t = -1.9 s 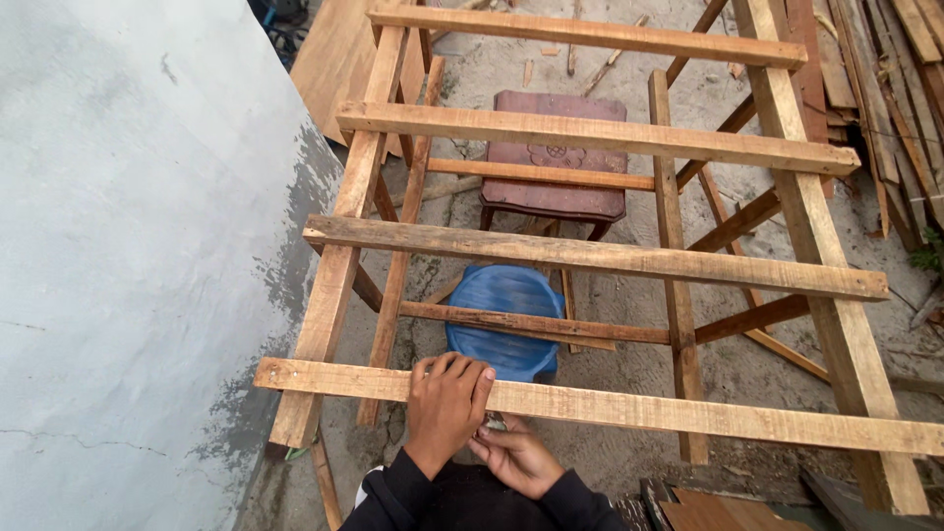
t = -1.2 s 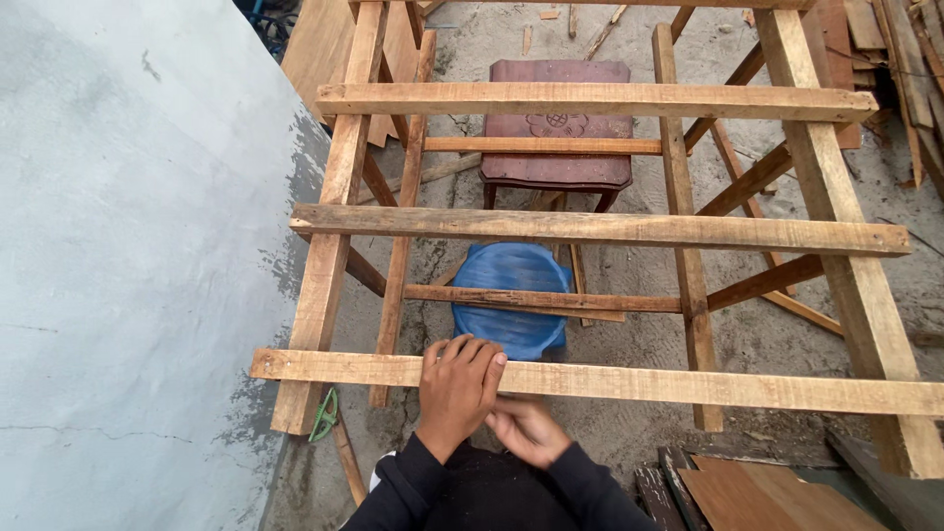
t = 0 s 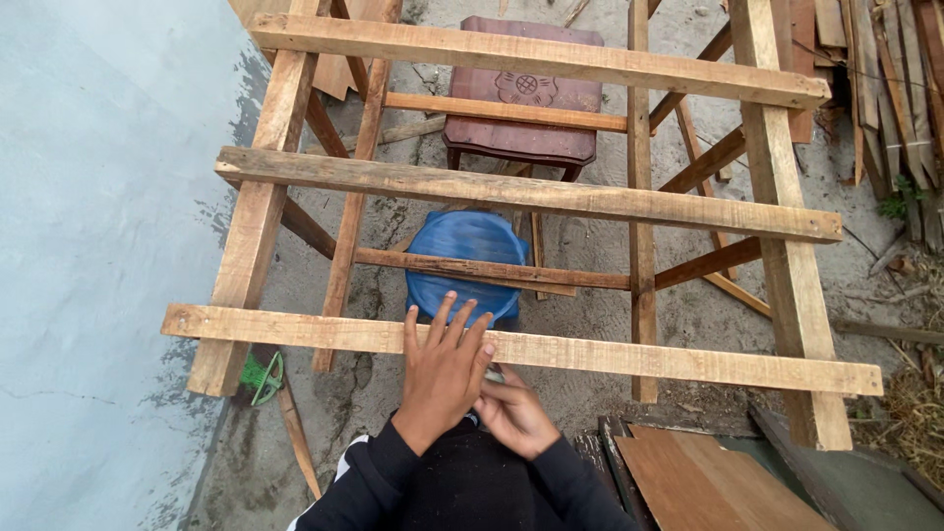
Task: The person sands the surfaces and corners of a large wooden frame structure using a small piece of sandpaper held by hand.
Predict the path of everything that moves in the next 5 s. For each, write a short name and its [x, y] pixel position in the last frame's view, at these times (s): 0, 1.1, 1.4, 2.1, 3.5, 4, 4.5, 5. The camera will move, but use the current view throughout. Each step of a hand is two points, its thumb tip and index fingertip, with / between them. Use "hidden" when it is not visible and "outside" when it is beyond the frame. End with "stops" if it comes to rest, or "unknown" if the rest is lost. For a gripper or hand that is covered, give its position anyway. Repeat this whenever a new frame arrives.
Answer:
small folded piece of maroon and white sandpaper: [493, 375] hidden hidden [646, 386] [721, 401] [736, 401] [733, 391] [680, 387]
left hand: [489, 345]/[485, 313] [580, 343]/[572, 311] [598, 340]/[587, 319] [689, 360]/[678, 331] [714, 383]/[718, 345] [766, 394]/[764, 348] [737, 372]/[720, 342] [701, 360]/[683, 342]
right hand: [483, 378]/[472, 352] [532, 376]/[510, 361] [577, 377]/[563, 356] [638, 388]/[631, 363] [729, 406]/[727, 385] [738, 406]/[735, 385] [729, 397]/[719, 377] [684, 394]/[672, 369]

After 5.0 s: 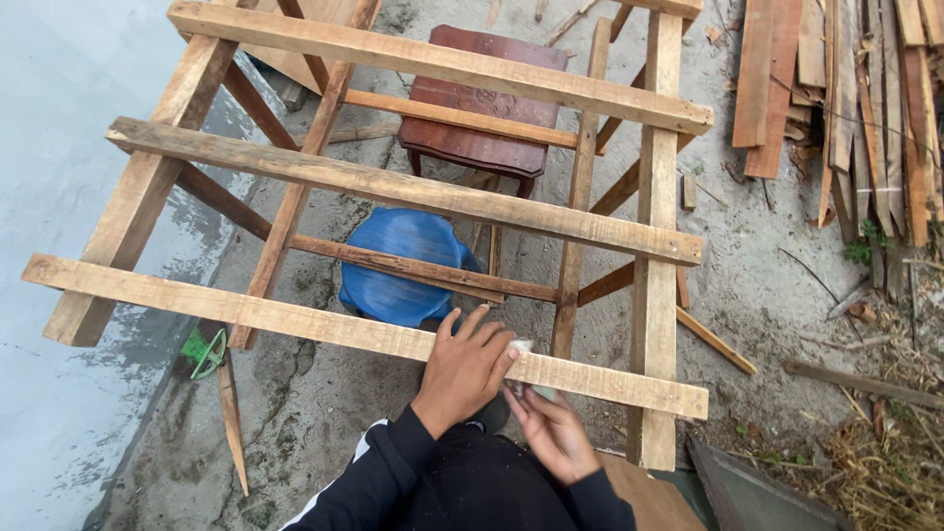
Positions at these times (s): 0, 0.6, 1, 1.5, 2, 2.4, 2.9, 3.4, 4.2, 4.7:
small folded piece of maroon and white sandpaper: [531, 388] [512, 380] [478, 375] [423, 326] [400, 315] [381, 304] [337, 286] [315, 319] [232, 284] [171, 299]
left hand: [513, 351]/[510, 335] [484, 353]/[488, 323] [448, 352]/[461, 321] [406, 338]/[420, 312] [413, 329]/[419, 304] [338, 305]/[342, 280] [263, 280]/[276, 258] [256, 270]/[270, 251] [153, 253]/[166, 236] [82, 231]/[103, 217]
right hand: [531, 394]/[528, 369] [523, 386]/[518, 358] [472, 378]/[467, 356] [428, 369]/[427, 348] [421, 362]/[418, 342] [387, 346]/[387, 320] [335, 328]/[342, 300] [319, 321]/[325, 294] [232, 308]/[237, 283] [165, 304]/[174, 283]

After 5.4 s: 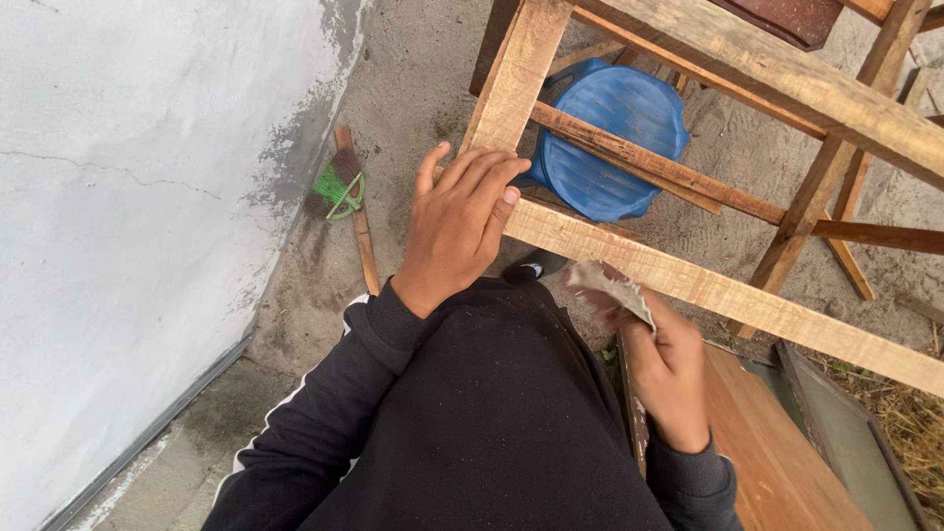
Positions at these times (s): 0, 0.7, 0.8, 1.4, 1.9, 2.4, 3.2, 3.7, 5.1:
small folded piece of maroon and white sandpaper: [608, 291] [563, 241] [564, 233] [561, 235] [557, 262] [587, 293] [533, 292] [544, 294] [580, 307]
left hand: [512, 188]/[524, 164] [517, 194]/[526, 169] [518, 193]/[527, 165] [515, 193]/[514, 181] [513, 229]/[500, 221] [536, 231]/[533, 217] [520, 231]/[519, 215] [520, 225]/[521, 213] [620, 263]/[607, 241]
right hand: [616, 310]/[596, 272] [584, 226]/[584, 190] [552, 246]/[567, 195] [554, 249]/[555, 239] [560, 287]/[567, 224] [561, 289]/[585, 291] [522, 284]/[512, 281] [547, 288]/[531, 282] [595, 305]/[573, 292]

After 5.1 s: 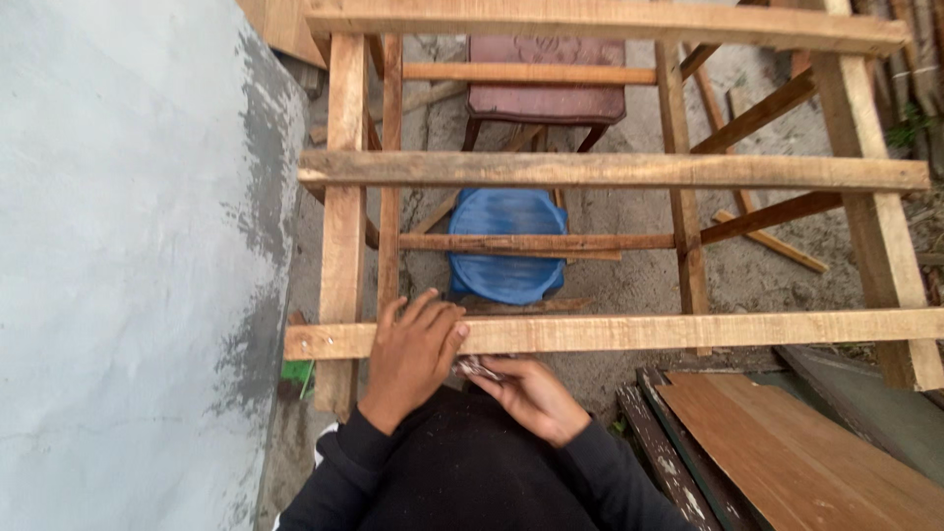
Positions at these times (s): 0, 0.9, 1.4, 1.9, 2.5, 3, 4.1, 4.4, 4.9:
small folded piece of maroon and white sandpaper: [478, 367] [537, 360] [580, 367] [638, 365] [700, 359] [716, 334] [802, 324] [810, 320] [841, 322]
left hand: [463, 325]/[458, 311] [467, 314]/[467, 304] [578, 341]/[574, 308] [660, 319]/[644, 300] [660, 313]/[638, 308] [663, 314]/[643, 305] [775, 331]/[759, 304] [803, 321]/[781, 297] [807, 308]/[779, 307]
right hand: [487, 361]/[470, 357] [551, 343]/[525, 345] [588, 355]/[574, 353] [634, 353]/[622, 354] [710, 350]/[695, 340] [696, 346]/[715, 301] [797, 324]/[785, 303] [813, 322]/[808, 298] [841, 332]/[835, 302]

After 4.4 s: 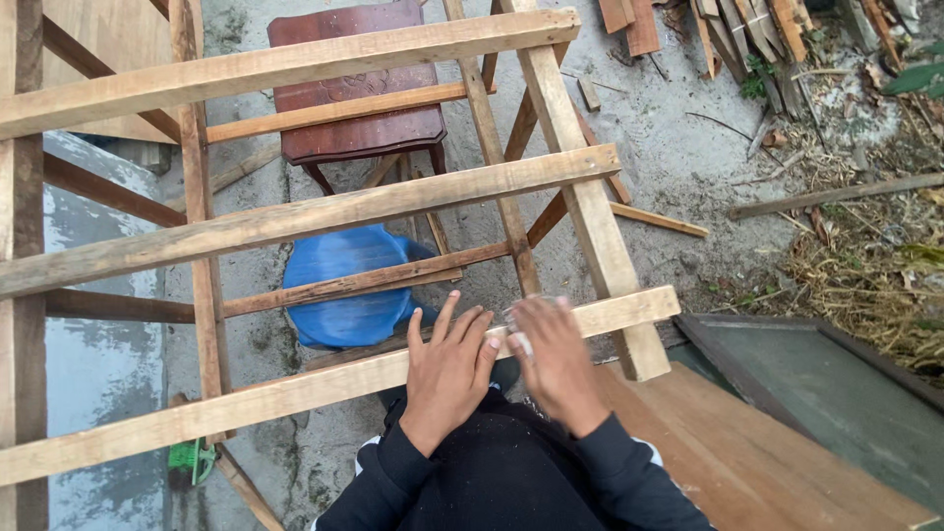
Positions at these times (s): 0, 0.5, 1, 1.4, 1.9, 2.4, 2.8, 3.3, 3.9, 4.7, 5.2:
small folded piece of maroon and white sandpaper: [522, 333] [568, 326] [588, 319] [640, 296] [679, 325] [618, 354] [607, 360] [605, 357] [615, 365] [564, 373] [560, 343]
left hand: [494, 340]/[488, 314] [502, 324]/[495, 323] [505, 319]/[490, 330] [508, 320]/[497, 327] [462, 352]/[460, 330] [449, 365]/[450, 332] [446, 367]/[447, 333] [446, 371]/[445, 340] [426, 379]/[434, 346] [431, 370]/[438, 351] [428, 346]/[424, 342]
right hand: [520, 336]/[524, 308] [566, 338]/[562, 304] [574, 333]/[579, 298] [614, 327]/[624, 284] [653, 338]/[669, 328] [607, 351]/[606, 339] [600, 353]/[597, 336] [602, 365]/[604, 350] [586, 361]/[595, 353] [521, 385]/[519, 375] [522, 361]/[527, 358]

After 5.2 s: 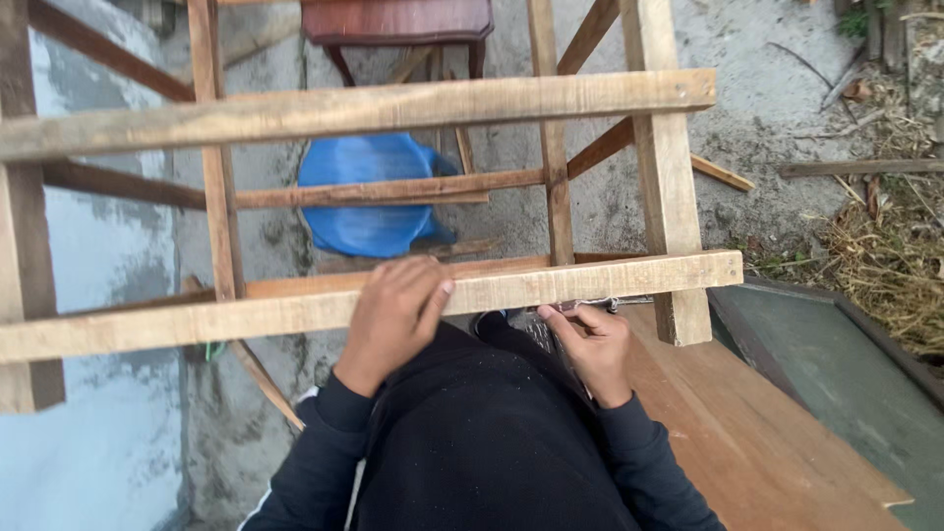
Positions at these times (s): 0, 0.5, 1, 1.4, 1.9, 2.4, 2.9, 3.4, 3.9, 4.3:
small folded piece of maroon and white sandpaper: [590, 305] [523, 311] [477, 313] [442, 323] [429, 322] [360, 322] [306, 322] [277, 332] [239, 345] [202, 341]
left hand: [447, 287]/[443, 282] [388, 276]/[390, 269] [364, 281]/[368, 273] [345, 281]/[346, 275] [336, 283]/[339, 280] [249, 297]/[255, 286] [219, 309]/[236, 287] [121, 333]/[133, 302] [102, 331]/[123, 303] [99, 320]/[114, 303]
right hand: [545, 319]/[550, 316] [486, 329]/[492, 329] [441, 332]/[444, 328] [403, 338]/[408, 338] [387, 342]/[393, 340] [318, 345]/[322, 341] [267, 338]/[277, 338] [233, 353]/[242, 355] [192, 359]/[201, 357] [157, 361]/[173, 365]

